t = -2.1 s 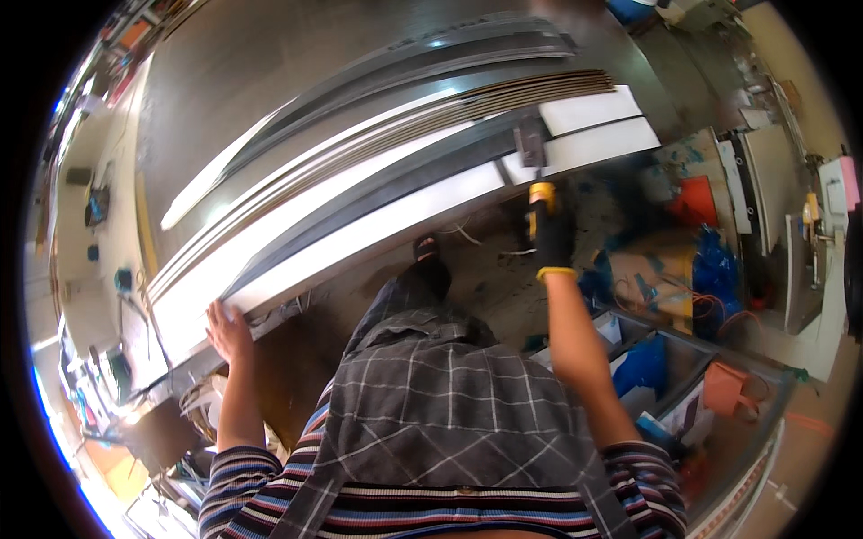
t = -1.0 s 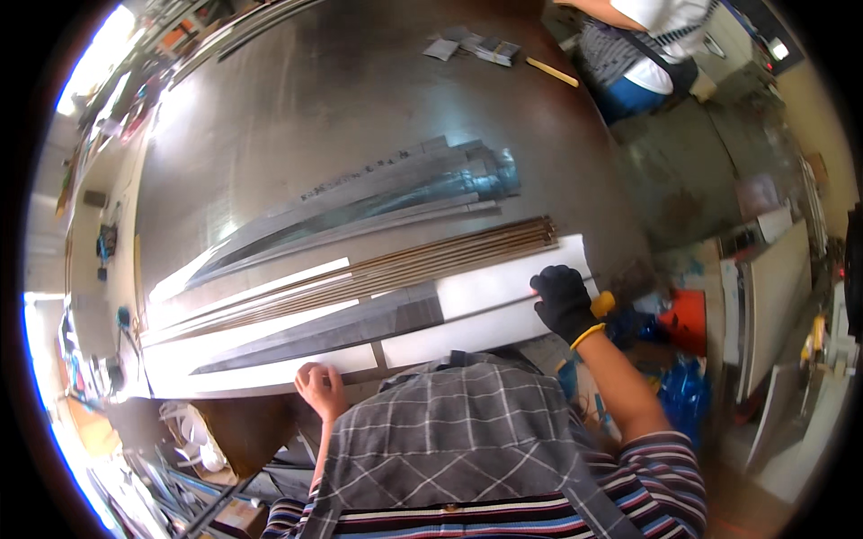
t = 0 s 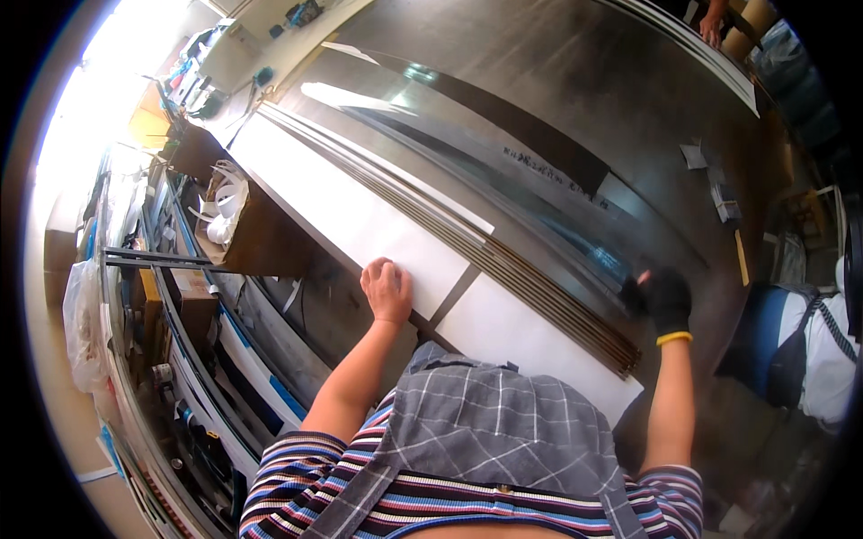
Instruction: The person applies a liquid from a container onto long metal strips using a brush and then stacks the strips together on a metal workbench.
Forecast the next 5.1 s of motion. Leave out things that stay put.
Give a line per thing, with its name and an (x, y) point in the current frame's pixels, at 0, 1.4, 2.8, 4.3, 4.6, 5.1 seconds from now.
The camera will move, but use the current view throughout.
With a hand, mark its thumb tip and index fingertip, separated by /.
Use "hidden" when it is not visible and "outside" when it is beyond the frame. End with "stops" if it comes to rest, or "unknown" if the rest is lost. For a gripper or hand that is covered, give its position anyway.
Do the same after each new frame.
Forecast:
thin metal rod: hidden (447, 277) (454, 246) stops
dark tapered composite sheet: hidden hidden (496, 171) (386, 270) stops
left hand: (404, 273)/(397, 275) (422, 267)/(412, 237) (369, 278)/(393, 270) (343, 219)/(333, 218) stops
right hand: (644, 278)/(651, 278) (595, 371)/(611, 367) (646, 238)/(657, 239) (490, 347)/(501, 348) stops

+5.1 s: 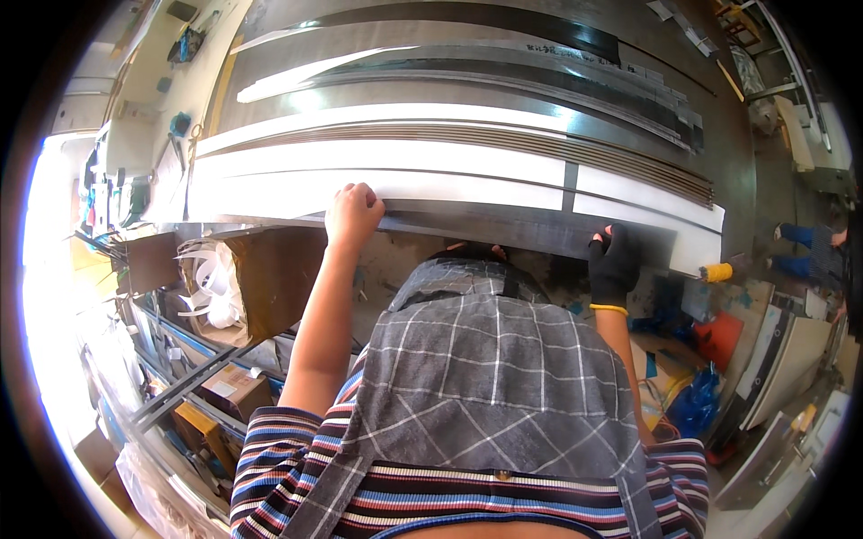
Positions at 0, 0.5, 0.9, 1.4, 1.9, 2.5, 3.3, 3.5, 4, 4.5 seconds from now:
dark tapered composite sheet: (465, 220) (466, 220) (468, 218) (476, 218) (466, 218) (407, 226) (342, 178) (355, 180) (308, 180) (307, 177)
narrow white backing strip: hidden hidden hidden (288, 214) (327, 205) (181, 280) hidden hidden hidden hidden
wide white backing paper: hidden hidden hidden hidden hidden hidden (342, 178) (355, 180) (308, 180) (307, 177)
left hand: (373, 202)/(369, 202) (322, 206)/(321, 208) (380, 202)/(375, 202) (272, 217)/(267, 224) (346, 203)/(323, 202) (169, 278)/(169, 281) (229, 196)/(242, 162) (232, 188)/(253, 170) (229, 182)/(239, 175) (225, 199)/(234, 195)
right hand: (597, 238)/(609, 231) (602, 236)/(614, 230) (603, 235)/(615, 229) (606, 235)/(618, 228) (589, 242)/(600, 232) (555, 242)/(556, 235) (553, 210)/(550, 195) (558, 204)/(556, 180) (321, 171)/(317, 156) (254, 184)/(268, 185)

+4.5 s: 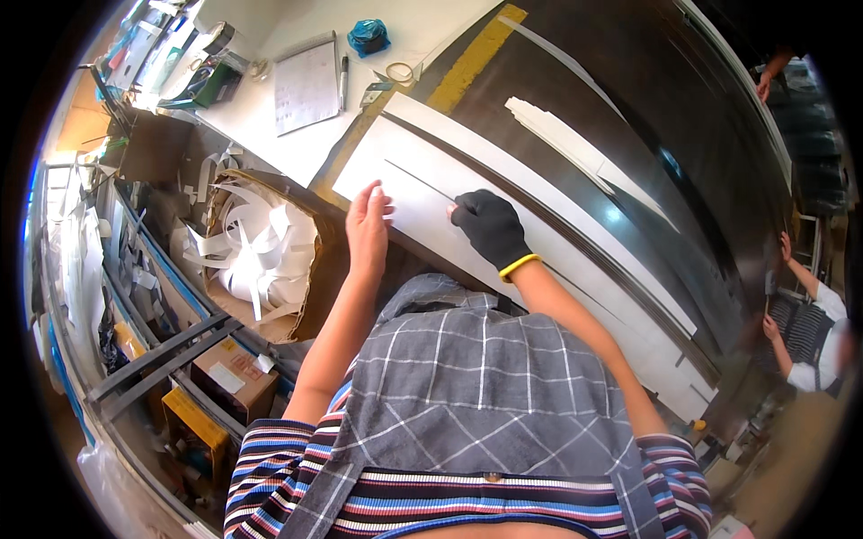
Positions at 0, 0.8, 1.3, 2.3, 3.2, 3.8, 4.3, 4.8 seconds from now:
dark tapered composite sheet: (537, 267) (549, 282) (552, 290) (541, 286) (547, 297) (554, 303) (567, 309) (606, 334)
wide white backing paper: (537, 267) (549, 282) (552, 290) (541, 286) (547, 297) (554, 303) (567, 309) (606, 334)
left hand: (378, 189)/(383, 182) (402, 200)/(398, 178) (411, 204)/(411, 178) (391, 195)/(392, 169) (480, 261)/(483, 214) (447, 238)/(438, 190) (514, 269)/(518, 228) unknown
right hand: (449, 211)/(460, 219) (456, 210)/(467, 215) (461, 214)/(471, 214) (614, 339)/(623, 341) (613, 347)/(623, 335) (657, 375)/(663, 374) (657, 367)/(663, 370) (664, 370)/(674, 373)

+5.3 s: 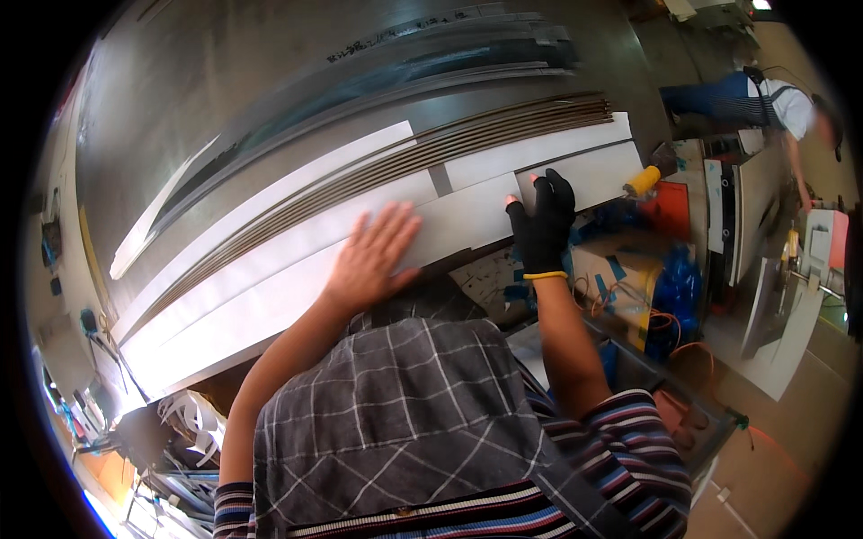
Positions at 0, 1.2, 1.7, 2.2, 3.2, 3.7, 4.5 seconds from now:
yellow-handled sealing iron: (636, 185) (636, 185) (636, 185) (659, 187) (214, 353) (142, 405) (536, 212)
wide white backing paper: (310, 274) (310, 274) (428, 266) (206, 369) (196, 422) stops
left hand: (409, 271)/(411, 217) (459, 252)/(468, 199) (430, 272)/(445, 254) (227, 423)/(224, 422) (144, 446)/(151, 423) outside (230, 315)/(205, 294)
right hand: (512, 200)/(533, 179) (513, 178)/(519, 177) (494, 205)/(510, 165) (638, 168)/(636, 176) (280, 349)/(291, 329) (199, 374)/(200, 348) (526, 217)/(531, 229)

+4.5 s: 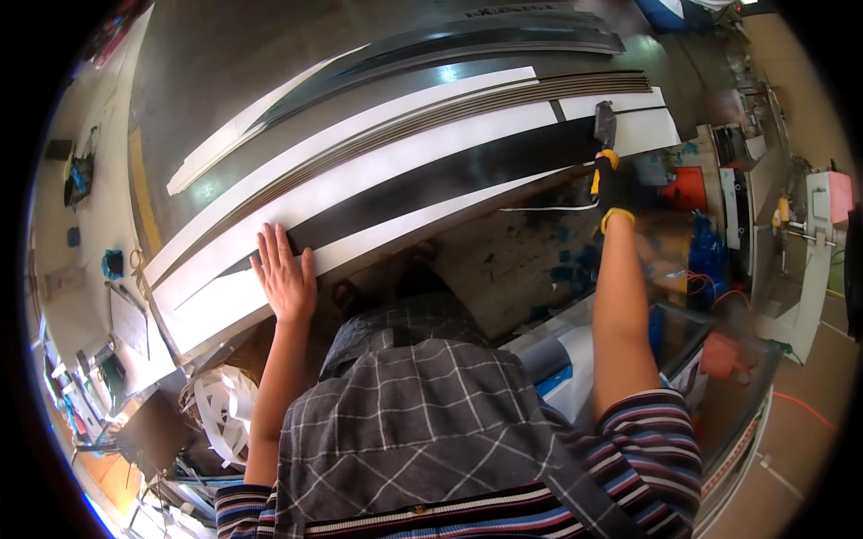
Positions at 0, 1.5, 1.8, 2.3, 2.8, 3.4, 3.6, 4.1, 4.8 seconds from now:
yellow-handled sealing iron: (605, 143) (160, 353) (239, 296) (598, 137) (535, 164) (268, 298) (184, 345) (253, 309) (498, 185)
left hand: (307, 251)/(279, 226) (244, 374)/(215, 368) (256, 333)/(221, 316) (319, 256)/(297, 227) (317, 258)/(292, 231) (268, 309)/(228, 288) (239, 356)/(206, 349) (245, 332)/(215, 315) (350, 239)/(324, 208)
right hand: (590, 158)/(590, 173) (205, 345)/(215, 328) (303, 307)/(316, 285) (593, 153)/(587, 170) (537, 195)/(540, 197) (327, 314)/(343, 290) (236, 341)/(250, 319) (309, 312)/(324, 294) (500, 229)/(507, 214)

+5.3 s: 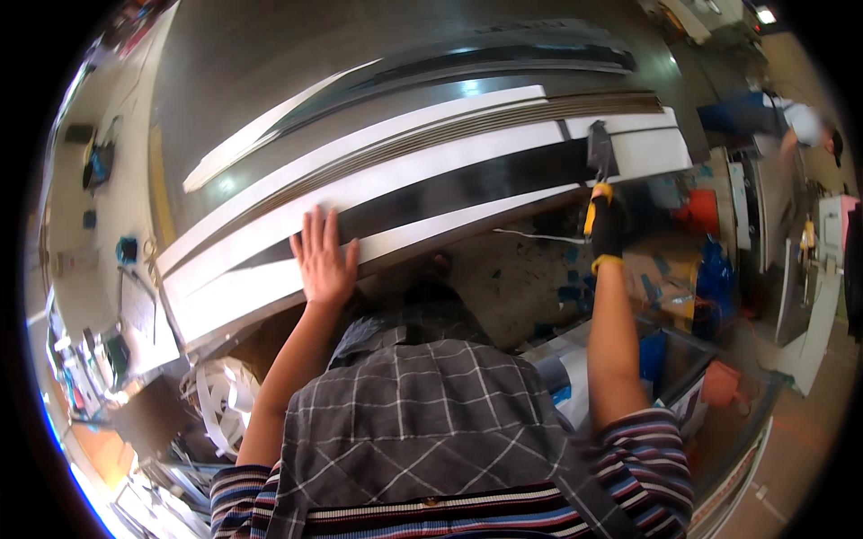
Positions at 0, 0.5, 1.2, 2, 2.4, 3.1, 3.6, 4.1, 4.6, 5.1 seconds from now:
yellow-handled sealing iron: (600, 168) (231, 300) (357, 244) (549, 185) (677, 162) (687, 160) (694, 159) (691, 153) (668, 179) (472, 222)
thin metal rod: (445, 172) (445, 172) (445, 172) (445, 172) (445, 172) (466, 187) (462, 203) (453, 205) (453, 197) (453, 197)
left hand: (352, 242)/(330, 210) (252, 324)/(217, 309) (270, 299)/(242, 274) (382, 228)/(363, 197) (371, 230)/(344, 200) (438, 248)/(399, 249) (469, 222)/(445, 201) (467, 220)/(447, 196) (341, 271)/(318, 252) (339, 260)/(320, 236)
right hand: (589, 193)/(587, 204) (277, 317)/(293, 296) (384, 276)/(403, 264) (544, 226)/(552, 216) (665, 170)/(658, 183) (649, 141)/(650, 133) (647, 152)/(644, 145) (677, 149)/(684, 151) (658, 206)/(664, 207) (506, 252)/(510, 230)

